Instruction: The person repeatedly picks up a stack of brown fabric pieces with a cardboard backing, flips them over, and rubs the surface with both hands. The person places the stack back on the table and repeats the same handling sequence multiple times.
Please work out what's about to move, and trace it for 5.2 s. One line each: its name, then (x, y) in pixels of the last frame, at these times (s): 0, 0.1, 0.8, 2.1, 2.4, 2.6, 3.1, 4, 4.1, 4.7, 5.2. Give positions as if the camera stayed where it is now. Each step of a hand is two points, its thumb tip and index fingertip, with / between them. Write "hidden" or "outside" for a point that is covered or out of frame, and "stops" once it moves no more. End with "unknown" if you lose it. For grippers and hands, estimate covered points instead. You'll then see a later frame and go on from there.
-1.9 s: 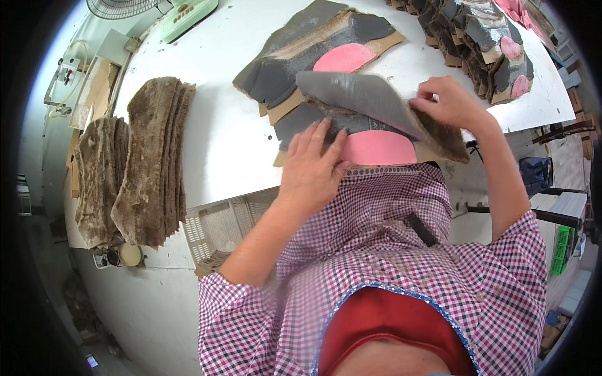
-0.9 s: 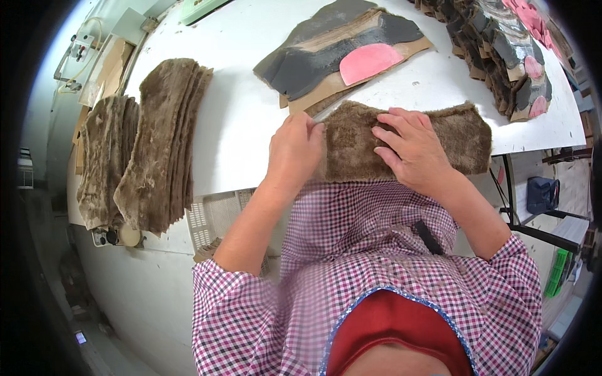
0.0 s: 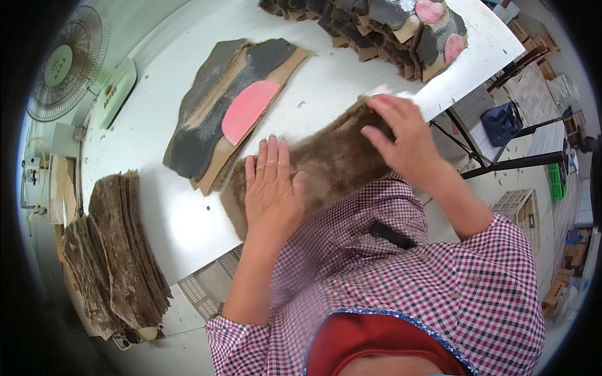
brown fur-lined boot upper: (315, 171) (319, 168) (313, 172) (316, 162) (159, 190) (132, 253) (121, 259) (109, 248) stops
brown fur-lined boot upper: (229, 106) (229, 106) (229, 106) (229, 106) (229, 106) (229, 106) (229, 106) (226, 103) (237, 96) (258, 77) (356, 88)
left hand: (298, 173)/(282, 142) (295, 176)/(278, 143) (293, 180)/(279, 145) (319, 133)/(301, 131) (135, 193)/(140, 191) (111, 245)/(115, 255) (158, 263)/(119, 249) (180, 153)/(168, 146) (203, 139)/(188, 137) (275, 136)/(277, 130) (242, 138)/(243, 120)
right hand: (371, 130)/(374, 101) (379, 124)/(384, 103) (378, 111)/(381, 109) (366, 91)/(365, 68) (375, 87)/(374, 70) (371, 89)/(370, 74) (375, 94)/(373, 77) (288, 97)/(285, 81) (253, 108)/(250, 98) (245, 110)/(266, 110) (376, 77)/(355, 69)

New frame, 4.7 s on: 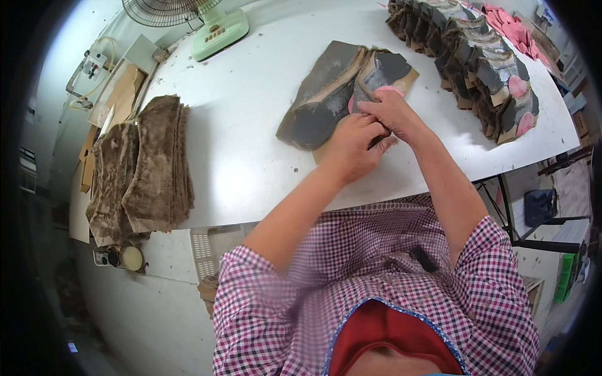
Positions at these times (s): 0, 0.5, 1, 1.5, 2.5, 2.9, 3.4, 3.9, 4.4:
brown fur-lined boot upper: (374, 85) (444, 128) (416, 146) (376, 129) (381, 172) (379, 184) (366, 177) (366, 177) (377, 167)
left hand: (383, 137)/(385, 133) (345, 127)/(352, 113) (379, 142)/(398, 116) (390, 154)/(392, 132) (340, 196)/(361, 184) (374, 217)/(397, 187) (362, 212)/(383, 194) (371, 217)/(386, 195) (399, 220)/(391, 193)
right hand: (360, 105)/(376, 114) (471, 127)/(456, 114) (473, 167)/(450, 154) (416, 208)/(432, 142) (445, 148)/(437, 149) (398, 166)/(384, 169) (427, 188)/(430, 178) (424, 198)/(423, 192) (429, 179)/(430, 177)

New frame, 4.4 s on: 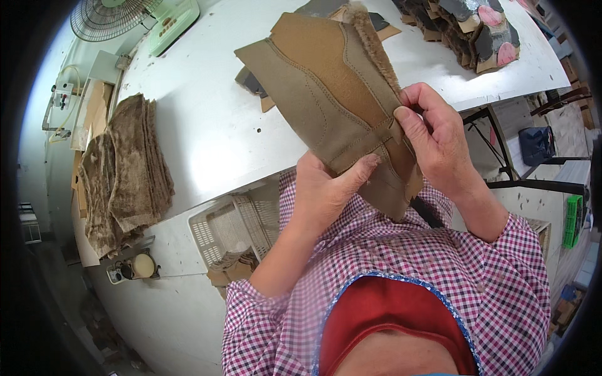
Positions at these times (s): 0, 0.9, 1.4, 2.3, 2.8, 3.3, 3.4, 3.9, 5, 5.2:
brown fur-lined boot upper: (343, 113) (345, 134) (335, 141) (343, 152) (322, 146) (324, 157) (324, 155) (331, 160) (362, 84) (365, 119)
left hand: (373, 167)/(361, 138) (335, 182)/(334, 134) (273, 129)/(298, 102) (291, 155)/(317, 123) (270, 152)/(295, 115) (287, 162)/(301, 123) (294, 162)/(305, 124) (312, 169)/(326, 134) (372, 197)/(379, 158) (378, 206)/(381, 165)
right hand: (400, 113)/(402, 111) (396, 118)/(398, 117) (389, 145)/(390, 140) (344, 110)/(342, 117) (370, 150)/(376, 128) (376, 161)/(383, 153) (376, 156)/(383, 147) (376, 150)/(381, 145) (419, 10)/(406, 2) (399, 29)/(376, 29)

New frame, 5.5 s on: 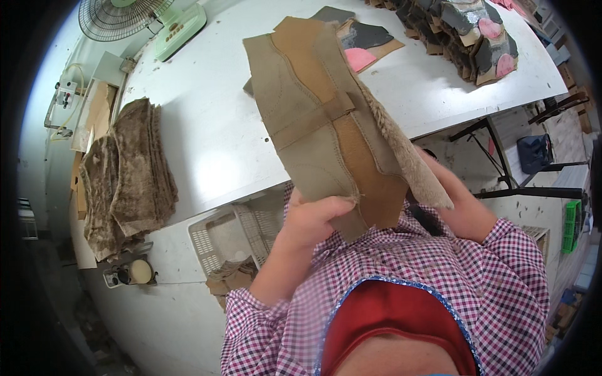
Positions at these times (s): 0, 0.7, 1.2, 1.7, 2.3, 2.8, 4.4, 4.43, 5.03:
brown fur-lined boot upper: (334, 127) (336, 137) (311, 132) (314, 124) (309, 123) (313, 119) (301, 120) (300, 119) (265, 66)
left hand: (344, 207)/(349, 163) (342, 201)/(345, 148) (322, 201)/(324, 147) (331, 201)/(332, 157) (357, 178)/(348, 163) (364, 181)/(355, 162) (339, 168)/(324, 139) (333, 163)/(318, 134) (297, 125)/(295, 109)
right hand: (408, 154)/(384, 141) (359, 120)/(352, 126) (394, 162)/(396, 141) (395, 183)/(398, 170) (390, 169)/(396, 162) (384, 164)/(387, 158) (401, 118)/(395, 121) (393, 134)/(395, 132) (368, 152)/(372, 174)

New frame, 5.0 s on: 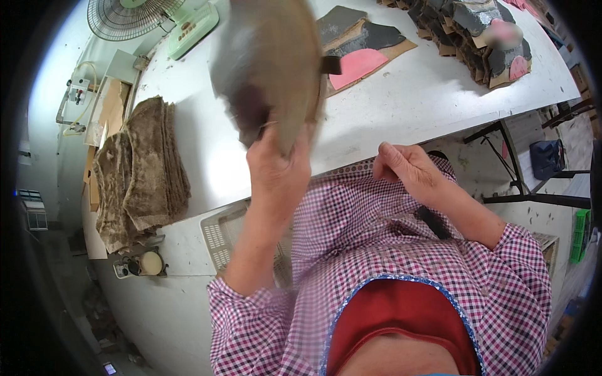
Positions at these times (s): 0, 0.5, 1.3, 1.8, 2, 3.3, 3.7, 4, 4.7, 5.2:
brown fur-lined boot upper: (273, 70) (363, 124) (358, 133) (379, 129) (385, 122) (375, 135) (358, 138) (369, 137) (202, 128) (140, 172)
left hand: (305, 130)/(303, 113) (361, 154)/(354, 130) (288, 135)/(284, 137) (285, 139)/(278, 138) (304, 125)/(301, 101) (394, 154)/(404, 117) (422, 138)/(415, 100) (347, 143)/(326, 104) (181, 130)/(187, 142) (132, 167)/(132, 174)
right hand: (376, 157)/(380, 179) (366, 111)/(365, 110) (366, 147)/(361, 120) (326, 165)/(331, 125) (327, 169)/(328, 124) (439, 100)/(443, 97) (420, 100)/(414, 81) (421, 116)/(422, 79) (446, 89)/(442, 73) (444, 100)/(439, 87)

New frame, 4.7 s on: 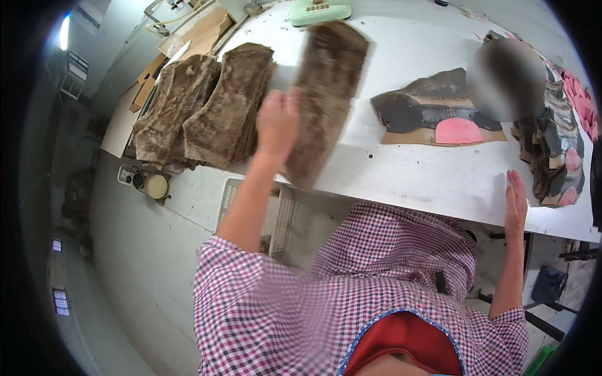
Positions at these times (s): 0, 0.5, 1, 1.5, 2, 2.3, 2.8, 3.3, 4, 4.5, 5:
brown fur-lined boot upper: (325, 103) (216, 102) (227, 95) stops
brown fur-lined boot upper: (435, 107) (435, 107) (443, 113) (477, 134) (448, 205) (434, 213) (426, 199) (431, 186) (429, 190) (411, 191) (405, 184)
left hand: (294, 91)/(289, 105) (209, 93)/(203, 98) (400, 110)/(386, 94) (461, 192)/(463, 186) (423, 165)/(425, 159) (415, 206)/(414, 193) (406, 193)/(424, 182) (396, 205)/(422, 191) (386, 223)/(412, 196) (399, 233)/(427, 203) (412, 243)/(429, 212)
right hand: (511, 187)/(514, 171) (505, 194)/(506, 182) (455, 124)/(452, 123) (497, 128)/(476, 125) (482, 163)/(449, 160) (509, 209)/(473, 196) (478, 205)/(465, 203) (491, 193)/(489, 192) (490, 189)/(485, 186) (436, 186)/(437, 178) (461, 217)/(465, 209)

